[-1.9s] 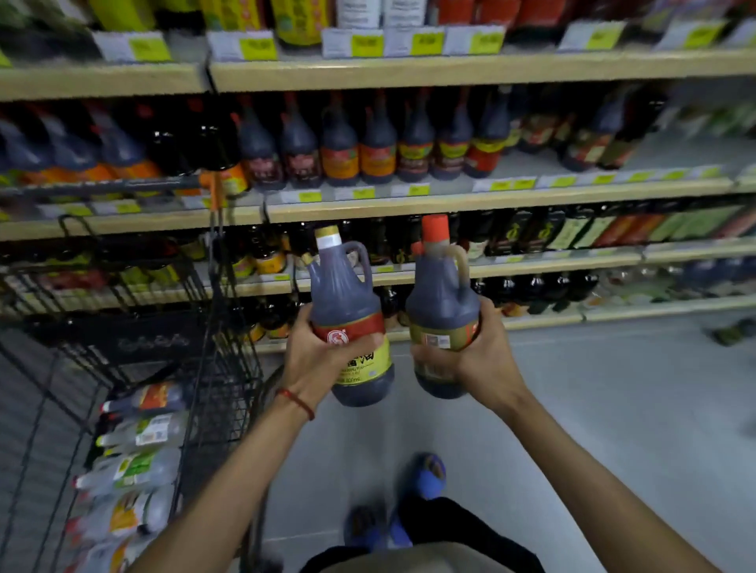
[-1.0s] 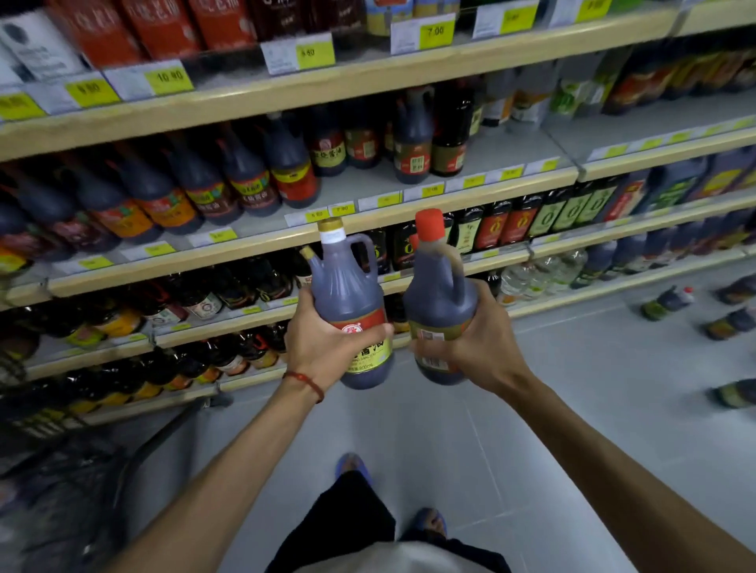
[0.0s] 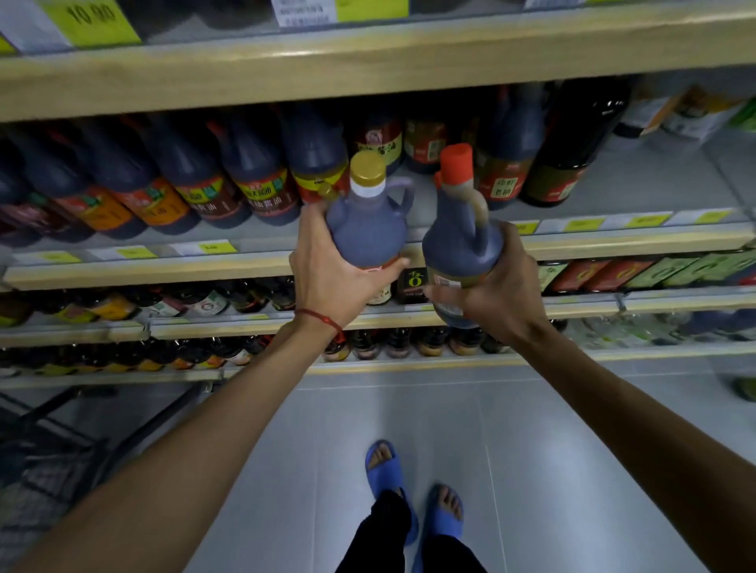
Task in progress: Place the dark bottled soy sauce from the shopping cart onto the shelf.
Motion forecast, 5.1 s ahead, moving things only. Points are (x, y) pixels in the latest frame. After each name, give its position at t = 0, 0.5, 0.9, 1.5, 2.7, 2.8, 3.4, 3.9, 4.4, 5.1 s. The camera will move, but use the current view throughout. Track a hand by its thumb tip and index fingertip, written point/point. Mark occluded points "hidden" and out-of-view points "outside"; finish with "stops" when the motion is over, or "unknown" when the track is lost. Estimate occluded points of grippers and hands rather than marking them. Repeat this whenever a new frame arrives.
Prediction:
dark soy sauce jug with gold cap: (367, 227) (391, 182) (384, 165) stops
dark soy sauce jug with red cap: (462, 246) (471, 217) (462, 211) (469, 226) (481, 213) (478, 202) (450, 162) (458, 159) (450, 153) (447, 148)
left hand: (410, 258)/(343, 217) (420, 202)/(362, 152) (419, 188)/(364, 150) (376, 215)/(335, 183) (465, 237)/(441, 177) (447, 221)/(432, 164) (449, 206)/(420, 156) (452, 208)/(426, 164) (446, 187)/(421, 154) (442, 180)/(416, 150)
right hand: (427, 289)/(474, 236) (432, 252)/(484, 196) (427, 249)/(476, 194) (427, 258)/(481, 216) (481, 255)/(515, 195) (481, 238)/(511, 178) (463, 194)/(478, 148) (462, 209)/(485, 179) (454, 202)/(469, 182) (466, 209)/(468, 176)

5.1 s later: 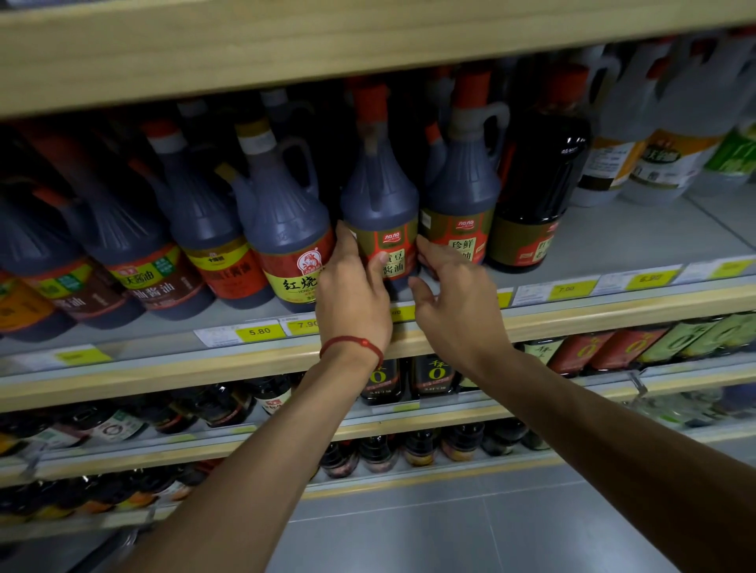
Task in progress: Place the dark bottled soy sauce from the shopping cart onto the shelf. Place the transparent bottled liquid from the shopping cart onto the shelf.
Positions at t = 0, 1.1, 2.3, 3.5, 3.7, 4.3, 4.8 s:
dark soy sauce jug with gold cap: (289, 230) (298, 223) (305, 233) (305, 233) (305, 233) (305, 233) hidden
dark soy sauce jug with red cap: (379, 207) (379, 207) (374, 205) (380, 234) (380, 234) hidden hidden
left hand: (379, 247)/(344, 214) (295, 272)/(261, 249) (363, 261)/(349, 233) outside unknown
right hand: (416, 281)/(414, 240) (330, 288)/(337, 245) (412, 277)/(411, 235) outside outside unknown

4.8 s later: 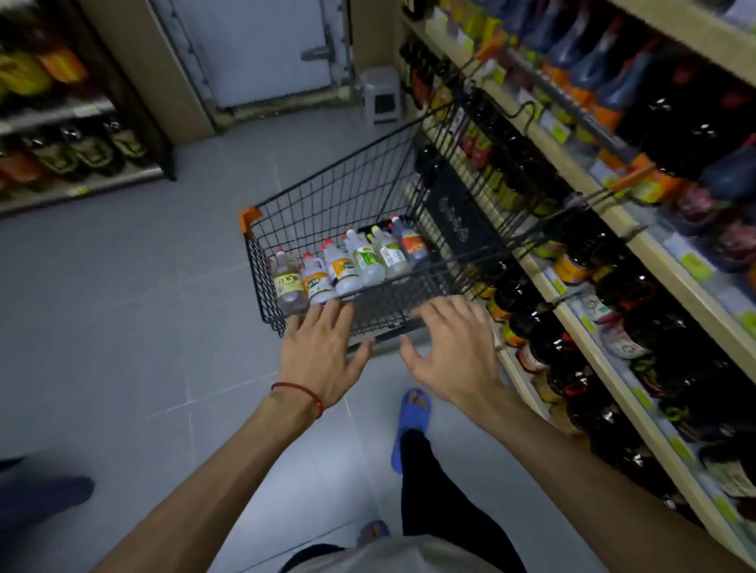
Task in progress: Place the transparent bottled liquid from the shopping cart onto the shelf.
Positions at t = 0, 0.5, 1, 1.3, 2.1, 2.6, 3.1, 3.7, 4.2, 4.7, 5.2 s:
rice vinegar jug with yellow label: (288, 284) (288, 284) (288, 284) (288, 284) (288, 284) (288, 283) (289, 285) (288, 279) (295, 277) (305, 283) (299, 307)
left hand: (367, 337)/(345, 314) (333, 261)/(314, 252) (304, 261)/(293, 260) (299, 270)/(290, 273) (302, 283)/(276, 278) (300, 289)/(276, 288) (303, 286)/(275, 288) (301, 280)/(272, 286) (309, 279)/(276, 277) (322, 283)/(292, 283) (312, 294)/(285, 305)
right hand: (408, 337)/(421, 320) (367, 239)/(374, 232) (327, 247)/(333, 245) (325, 258)/(332, 259) (315, 267)/(320, 266) (301, 266)/(301, 261) (291, 268)/(289, 255) (285, 259)/(286, 256) (297, 253)/(291, 255) (307, 255)/(306, 255) (325, 287)/(326, 283)

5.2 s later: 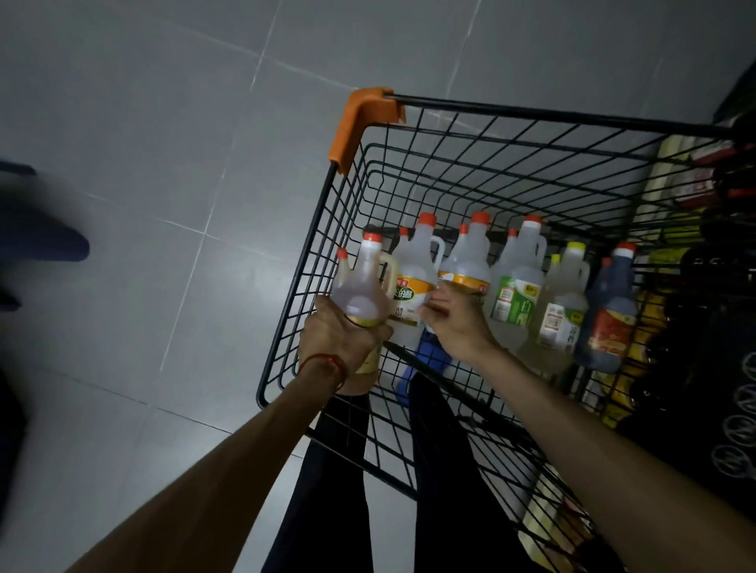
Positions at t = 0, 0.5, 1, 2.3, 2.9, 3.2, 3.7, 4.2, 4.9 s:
rice vinegar jug with yellow label: (360, 310) (355, 314) (349, 316) (356, 326) (430, 312) (503, 386) outside hidden outside
clear vinegar jug with orange label: (412, 284) (412, 284) (394, 282) (429, 318) (508, 345) (569, 461) outside outside outside
left hand: (387, 327)/(339, 302) (385, 328)/(333, 307) (378, 329)/(324, 315) (391, 341)/(332, 314) (478, 351)/(410, 271) (557, 476)/(485, 308) outside unknown
right hand: (419, 312)/(426, 302) (409, 305)/(419, 296) (380, 300)/(389, 282) (422, 355)/(433, 301) (491, 376)/(487, 329) (552, 492)/(554, 414) outside unknown

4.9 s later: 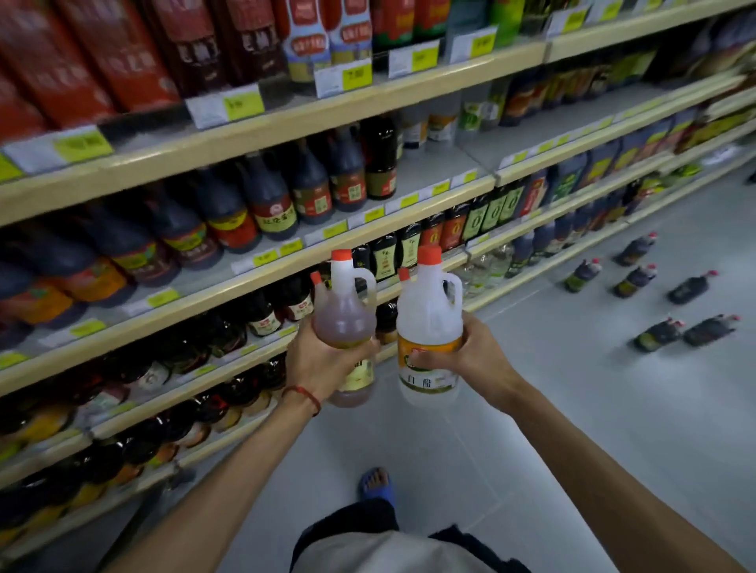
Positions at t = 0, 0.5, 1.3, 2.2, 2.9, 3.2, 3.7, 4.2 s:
rice vinegar jug with yellow label: (345, 331) (438, 221) (479, 171) (430, 145) stops
clear vinegar jug with orange label: (429, 331) (503, 217) (528, 162) (501, 157) (500, 154) (509, 150) (535, 149) (496, 142)
left hand: (375, 343)/(340, 319) (464, 234)/(418, 225) (501, 183)/(455, 180) (454, 146)/(408, 140) (426, 178)/(417, 179) (499, 196)/(485, 161) (543, 178)/(519, 154) (494, 162)/(475, 133)
right hand: (412, 360)/(424, 318) (489, 243)/(496, 210) (521, 188)/(522, 150) (496, 179)/(500, 139) (494, 177)/(496, 142) (508, 175)/(498, 141) (551, 173)/(520, 145) (503, 161)/(495, 124)

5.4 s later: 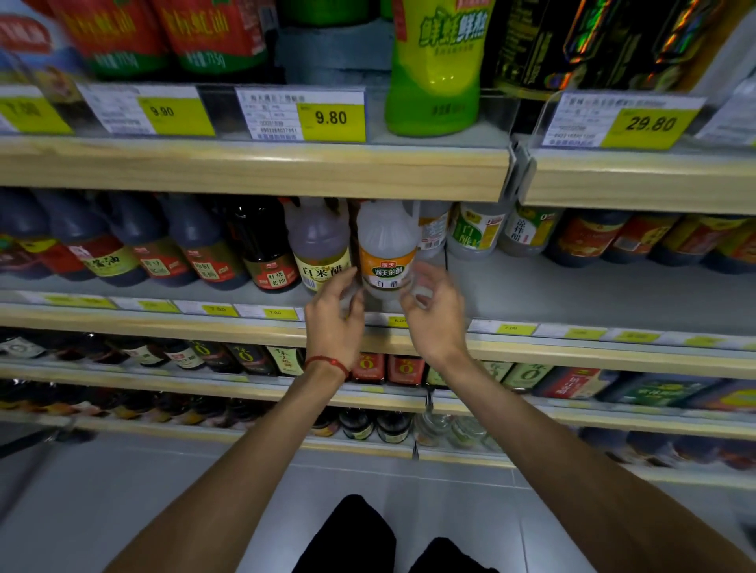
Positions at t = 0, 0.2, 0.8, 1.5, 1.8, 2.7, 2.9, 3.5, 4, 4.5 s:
clear vinegar jug with orange label: (387, 246) (386, 239) (386, 239) (386, 239) (386, 239) (387, 237) (379, 236) stops
left hand: (354, 298)/(355, 268) (332, 306)/(331, 273) (317, 270)/(299, 251) (314, 262)/(303, 241) (311, 264)/(307, 253) (378, 272)/(362, 250) (369, 272)/(358, 250) (365, 275)/(358, 249) (359, 295)/(355, 261) (260, 387)/(246, 363)
right hand: (403, 289)/(408, 263) (382, 301)/(379, 279) (334, 286)/(349, 259) (345, 286)/(344, 253) (345, 291)/(342, 251) (391, 277)/(405, 253) (383, 274)/(402, 251) (383, 269)/(408, 245) (396, 288)/(393, 267) (287, 387)/(290, 364)

